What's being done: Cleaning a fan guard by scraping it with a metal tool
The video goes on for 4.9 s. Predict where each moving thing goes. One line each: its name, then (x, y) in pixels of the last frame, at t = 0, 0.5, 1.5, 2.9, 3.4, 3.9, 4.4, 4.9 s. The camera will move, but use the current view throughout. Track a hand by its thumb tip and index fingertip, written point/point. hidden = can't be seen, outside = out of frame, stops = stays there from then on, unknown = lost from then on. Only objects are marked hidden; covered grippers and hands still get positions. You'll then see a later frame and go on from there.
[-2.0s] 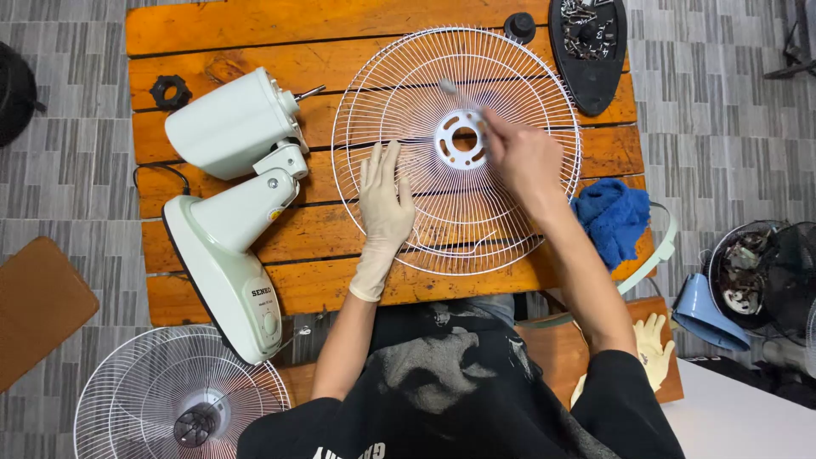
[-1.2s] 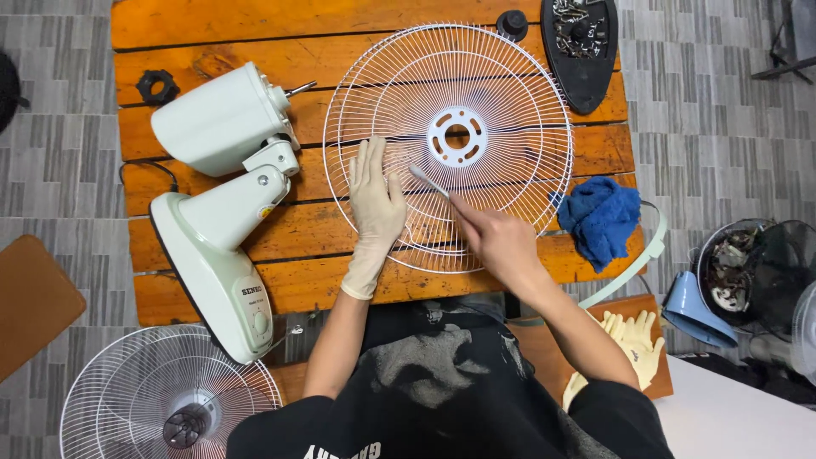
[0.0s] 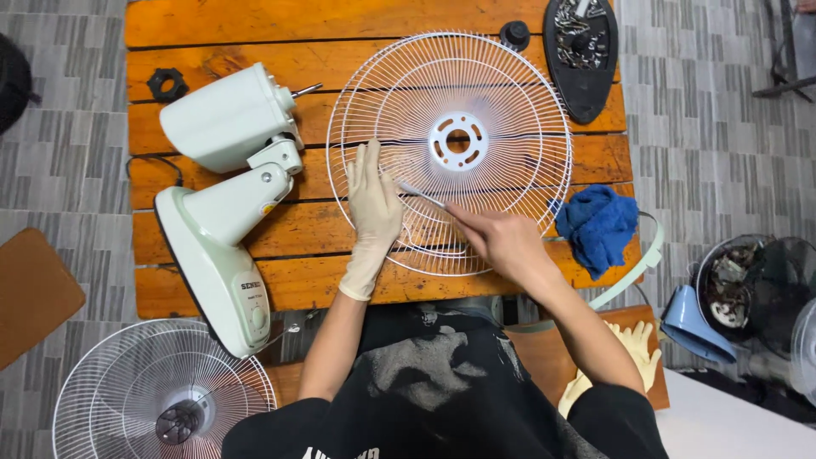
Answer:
grey toothbrush-like cleaning tool: (426, 199) (402, 115) (447, 191) (449, 224) (541, 202) (550, 112) (444, 68) (388, 142)
left hand: (386, 175)/(379, 142) (394, 178)/(370, 144) (382, 180)/(369, 146) (374, 190)/(356, 161) (372, 190)/(356, 161) stops
right hand: (461, 222)/(448, 209) (436, 141)/(425, 125) (476, 221)/(466, 205) (485, 247)/(470, 234) (568, 233)/(561, 214) (567, 145)/(562, 124) (458, 93)/(458, 82) (421, 173)/(406, 155)

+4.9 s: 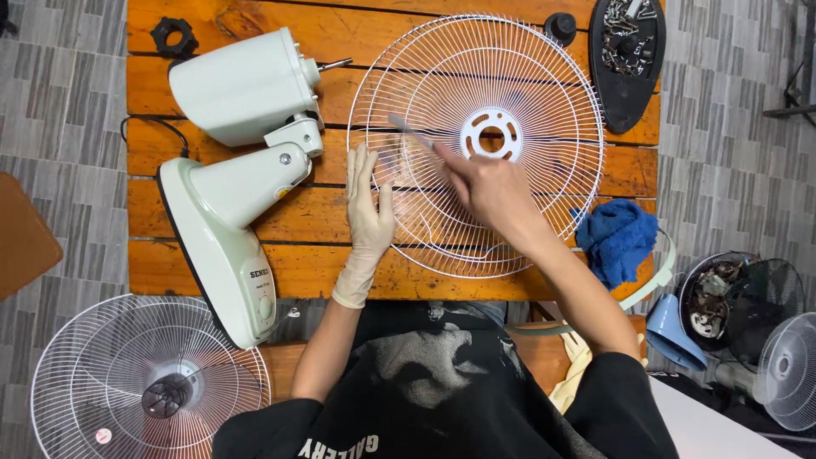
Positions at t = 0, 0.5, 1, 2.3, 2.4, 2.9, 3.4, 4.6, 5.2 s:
grey toothbrush-like cleaning tool: (418, 136) (419, 101) (388, 147) (471, 264) (478, 267) (507, 271) (553, 276) (623, 207) (628, 142)
white wire fan guard with open hub: (488, 140) (488, 141) (485, 144) (509, 151) (510, 147) (512, 141) (514, 141) (504, 143) (500, 141)
left hand: (387, 184)/(377, 153) (388, 184)/(374, 151) (364, 186)/(349, 152) (404, 182)/(377, 147) (401, 178)/(375, 143) (451, 182)/(442, 142) (508, 216)/(503, 184) (499, 219)/(490, 195) (496, 217)/(488, 196)
right hand: (450, 174)/(435, 153) (450, 128)/(438, 111) (420, 172)/(408, 158) (513, 291)/(499, 276) (523, 293)/(506, 279) (544, 293)/(533, 278) (575, 298)/(573, 281) (630, 246)/(633, 226) (635, 178)/(638, 158)

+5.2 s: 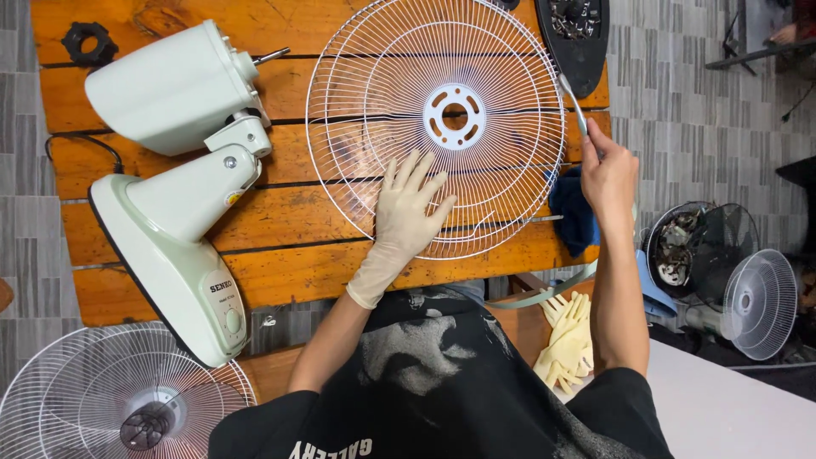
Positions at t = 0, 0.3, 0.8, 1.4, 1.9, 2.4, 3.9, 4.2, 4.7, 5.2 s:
grey toothbrush-like cleaning tool: (576, 107) (566, 75) (534, 34) outside (398, 8) (343, 63) (326, 120) (325, 93) (314, 120) (309, 145)
left hand: (457, 197)/(447, 176) (457, 195)/(446, 175) (453, 193)/(444, 172) (451, 192)/(443, 172) (448, 188)/(442, 173) (449, 189)/(440, 176) (442, 185)/(435, 176) (445, 186)/(439, 172) (444, 189)/(437, 176) (451, 183)/(447, 178)
right hand: (587, 142)/(588, 122) (577, 110)/(578, 89) (548, 60)/(551, 46) (475, 21)/(477, 10) (413, 30)/(415, 36) (377, 101)/(368, 96) (359, 122)/(352, 114) (327, 84)/(334, 81) (342, 90)/(357, 116) (340, 149)/(351, 156)

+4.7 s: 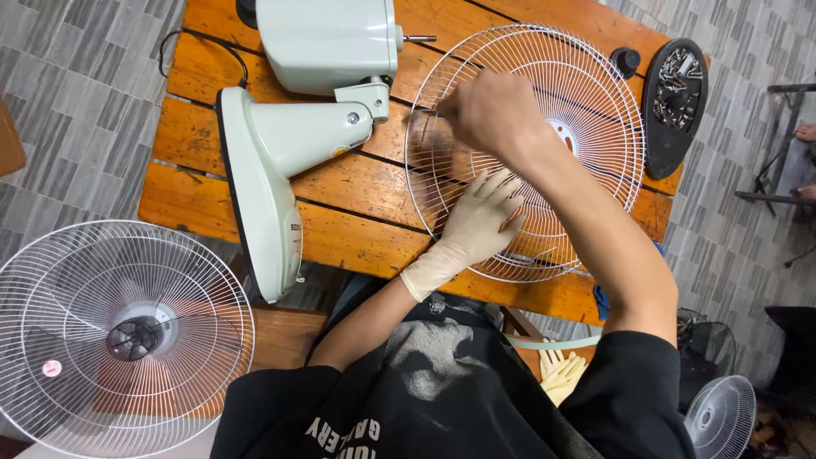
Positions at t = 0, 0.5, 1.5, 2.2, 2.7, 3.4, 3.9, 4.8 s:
grey toothbrush-like cleaning tool: (433, 115) (419, 135) (497, 54) (438, 150) (502, 41) (438, 134) (480, 96) (470, 59)
right hand: (471, 99)/(475, 126) (448, 150)/(451, 159) (517, 61)/(517, 58) (475, 155)/(469, 147) (525, 43)/(526, 53) (471, 149)/(465, 144) (505, 103)/(501, 90) (506, 66)/(512, 78)

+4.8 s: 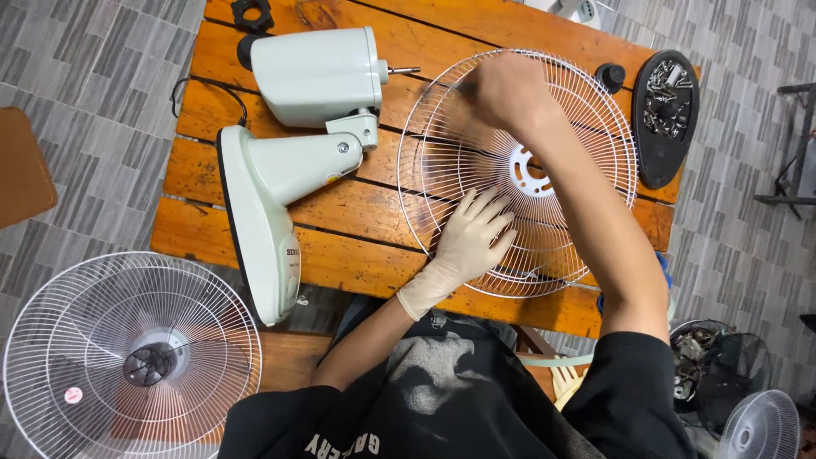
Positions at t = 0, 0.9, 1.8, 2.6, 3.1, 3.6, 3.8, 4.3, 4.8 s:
grey toothbrush-like cleaning tool: (453, 87) (508, 45) (552, 55) (574, 72) (561, 59) (512, 54) (550, 51) (562, 59) (536, 53)
right hand: (488, 91)/(494, 101) (537, 38)/(554, 46) (574, 63)/(580, 79) (587, 84)/(587, 100) (580, 70)/(585, 78) (521, 48)/(545, 62) (556, 49)/(589, 62) (554, 53)/(596, 65) (550, 49)/(570, 71)

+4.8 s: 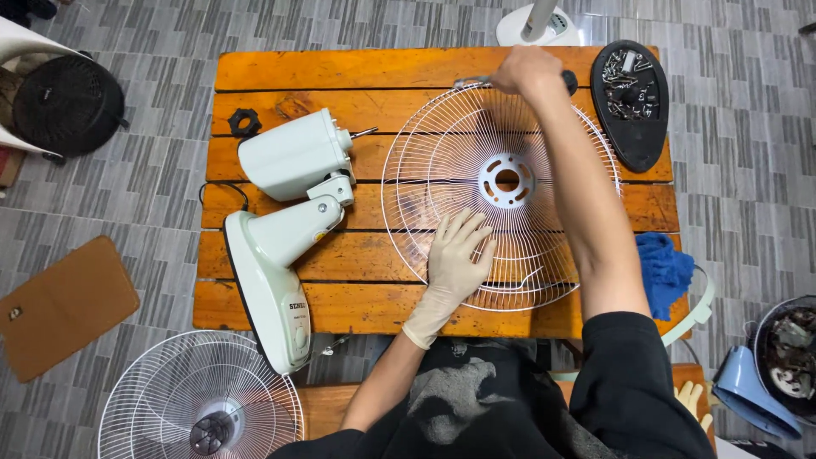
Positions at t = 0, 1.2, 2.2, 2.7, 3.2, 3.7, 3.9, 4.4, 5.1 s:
grey toothbrush-like cleaning tool: (478, 80) (530, 83) (507, 86) (495, 86) (612, 160) (531, 100) (509, 93) (620, 175) (519, 94)
white wire fan guard with open hub: (506, 182) (496, 186) (488, 197) (491, 196) (487, 195) (484, 199) (487, 197) stops
left hand: (494, 241)/(491, 230) (482, 244)/(480, 234) (495, 174)/(485, 135) stops
right hand: (489, 74)/(513, 86) (539, 84)/(555, 87) (528, 78)/(532, 82) (514, 78)/(533, 80) (636, 173)/(639, 190) (544, 98)/(552, 114) (523, 90)/(536, 100) (646, 187)/(645, 203) (528, 90)/(547, 99)

